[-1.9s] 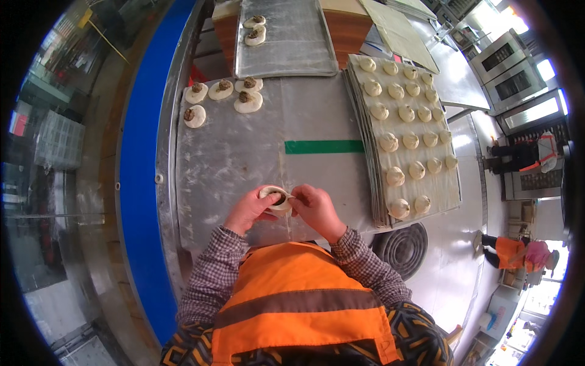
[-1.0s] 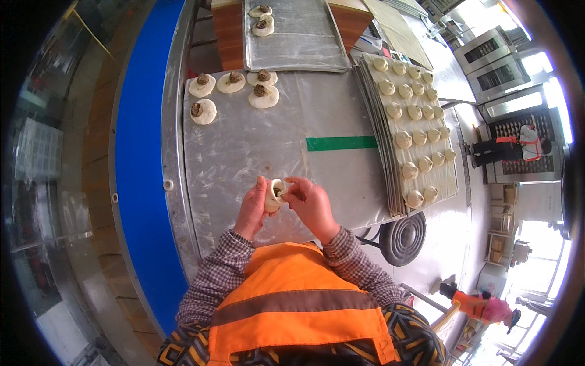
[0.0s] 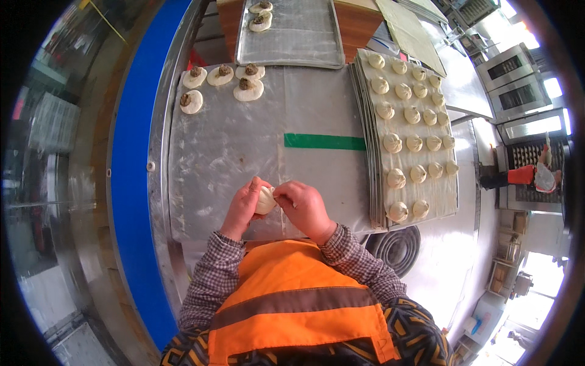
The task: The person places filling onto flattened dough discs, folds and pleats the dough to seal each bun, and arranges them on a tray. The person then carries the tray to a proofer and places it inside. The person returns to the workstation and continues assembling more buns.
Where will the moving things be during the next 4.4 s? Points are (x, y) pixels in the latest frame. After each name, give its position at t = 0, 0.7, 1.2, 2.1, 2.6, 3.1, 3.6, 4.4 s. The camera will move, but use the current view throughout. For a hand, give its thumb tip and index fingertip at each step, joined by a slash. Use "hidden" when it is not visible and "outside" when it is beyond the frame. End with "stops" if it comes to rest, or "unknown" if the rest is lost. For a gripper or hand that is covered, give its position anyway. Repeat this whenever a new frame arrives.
filled dough bun: (264, 199) (258, 197) (216, 181) (201, 149) (252, 139) (415, 194) (436, 203) (436, 203)
left hand: (257, 177)/(270, 187) (246, 174)/(260, 178) (217, 150)/(236, 171) (193, 134)/(208, 142) (241, 114)/(264, 134) (392, 155)/(393, 154) (232, 106)/(232, 110) (256, 92)/(250, 88)
right hand: (278, 194)/(278, 189) (268, 200)/(268, 193) (229, 188)/(223, 180) (252, 84)/(255, 86) (262, 143)/(263, 133) (402, 206)/(419, 187) (432, 213)/(447, 205) (390, 236)/(398, 227)

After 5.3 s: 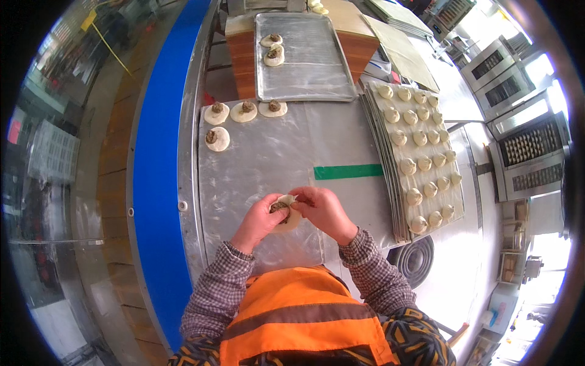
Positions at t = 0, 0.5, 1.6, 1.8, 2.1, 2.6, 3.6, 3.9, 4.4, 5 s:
filled dough bun: (285, 213) (327, 214) (307, 222) (297, 221) (290, 228) (311, 229) (302, 223) (286, 215) (277, 222) (313, 235)
left hand: (287, 210)/(289, 199) (319, 203)/(319, 200) (310, 217)/(311, 211) (301, 215)/(303, 210) (292, 225)/(296, 221) (308, 227)/(308, 219) (299, 221)/(304, 212) (273, 201)/(285, 204) (261, 198)/(282, 213) (301, 220)/(312, 223)
right hand: (294, 205)/(294, 201) (336, 210)/(335, 202) (314, 218)/(314, 215) (308, 219)/(307, 217) (301, 223)/(301, 218) (318, 226)/(318, 220) (310, 223)/(309, 220) (297, 214)/(296, 216) (290, 221)/(291, 214) (317, 232)/(315, 224)

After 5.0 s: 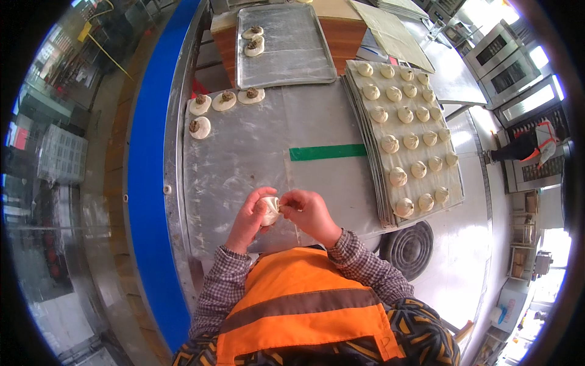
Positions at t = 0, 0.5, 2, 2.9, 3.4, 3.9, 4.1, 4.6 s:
filled dough bun: (269, 210) (273, 215) (189, 187) (244, 174) (415, 195) (451, 192) (452, 192) (444, 193)
left hand: (257, 195)/(275, 200) (266, 198)/(277, 203) (172, 175)/(188, 175) (225, 147)/(250, 163) (395, 159)/(394, 158) (247, 177)/(255, 186) (258, 187)/(263, 193) (364, 194)/(364, 191)
right hand: (283, 210)/(281, 203) (285, 214)/(284, 208) (208, 123)/(212, 122) (250, 177)/(247, 164) (410, 204)/(427, 184) (445, 192)/(452, 187) (451, 196)/(460, 191) (454, 198)/(454, 197)

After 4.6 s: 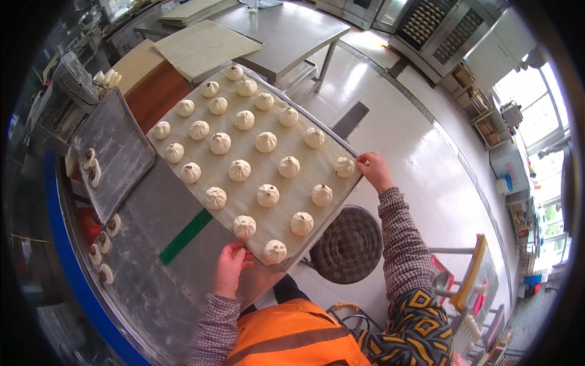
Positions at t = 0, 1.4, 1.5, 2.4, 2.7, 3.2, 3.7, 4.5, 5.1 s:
filled dough bun: (322, 195) (285, 254) (302, 259) (452, 190) (462, 135) (461, 78) (451, 38) (450, 18) (448, 9)
filled dough bun: (344, 167) (323, 226) (338, 232) (469, 191) (478, 143) (472, 85) (461, 45) (459, 24) (458, 17)
lined wire tray of buns: (251, 157) (252, 177) (269, 177) (454, 134) (464, 90) (457, 48) (444, 16) outside outside
left hand: (241, 249)/(242, 243) (232, 237)/(247, 225) (260, 228)/(272, 218) (430, 148)/(431, 148) (440, 90)/(441, 91) (445, 48)/(442, 46) (432, 12)/(431, 12) outside outside
right hand: (359, 163)/(360, 160) (330, 191)/(328, 200) (346, 196)/(342, 203) (473, 181)/(471, 184) (482, 137)/(480, 138) (474, 81)/(473, 83) (462, 42)/(461, 43) (458, 22)/(457, 22) (457, 14)/(457, 15)

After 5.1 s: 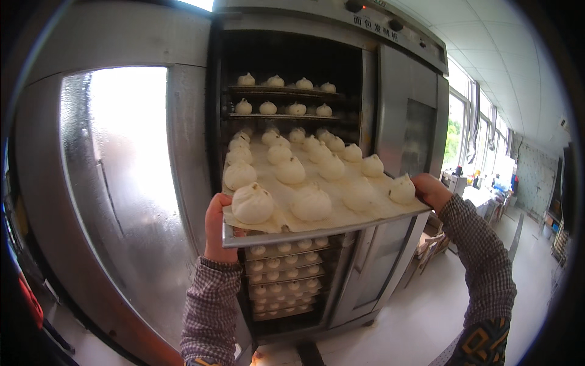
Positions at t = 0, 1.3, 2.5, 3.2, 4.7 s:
lined wire tray of buns: (311, 183) (272, 137) hidden hidden hidden
left hand: (225, 197)/(240, 195) (243, 192)/(259, 186) (483, 352)/(478, 354) unknown
right hand: (400, 182)/(397, 184) (324, 132)/(314, 128) unknown

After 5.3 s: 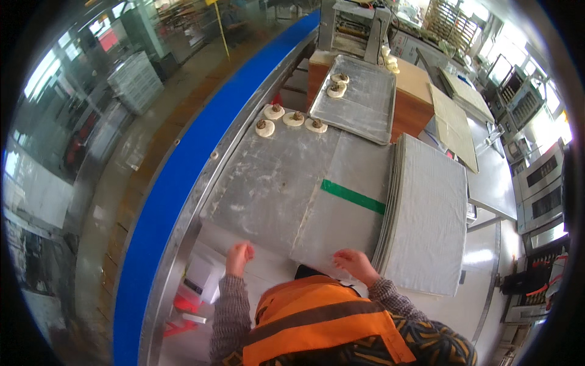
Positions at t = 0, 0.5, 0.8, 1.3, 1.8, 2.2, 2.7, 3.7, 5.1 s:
filled dough bun: (264, 128) (264, 128) (266, 127) (267, 119) (303, 158) (328, 194) (308, 210) (286, 201) hidden
left hand: (245, 243)/(248, 244) (254, 131)/(251, 127) (260, 137)/(258, 136) (268, 129)/(271, 130) (295, 173)/(299, 174) (316, 208)/(317, 204) (305, 212)/(309, 213) (294, 214)/(297, 214) (297, 212)/(295, 214)
right hand: (339, 260)/(336, 258) (368, 279)/(366, 278) (338, 271)/(336, 270) (323, 264)/(323, 263) (312, 178)/(312, 178) (326, 205)/(325, 204) (314, 213)/(315, 209) (300, 212)/(301, 210) (302, 211)/(303, 212)

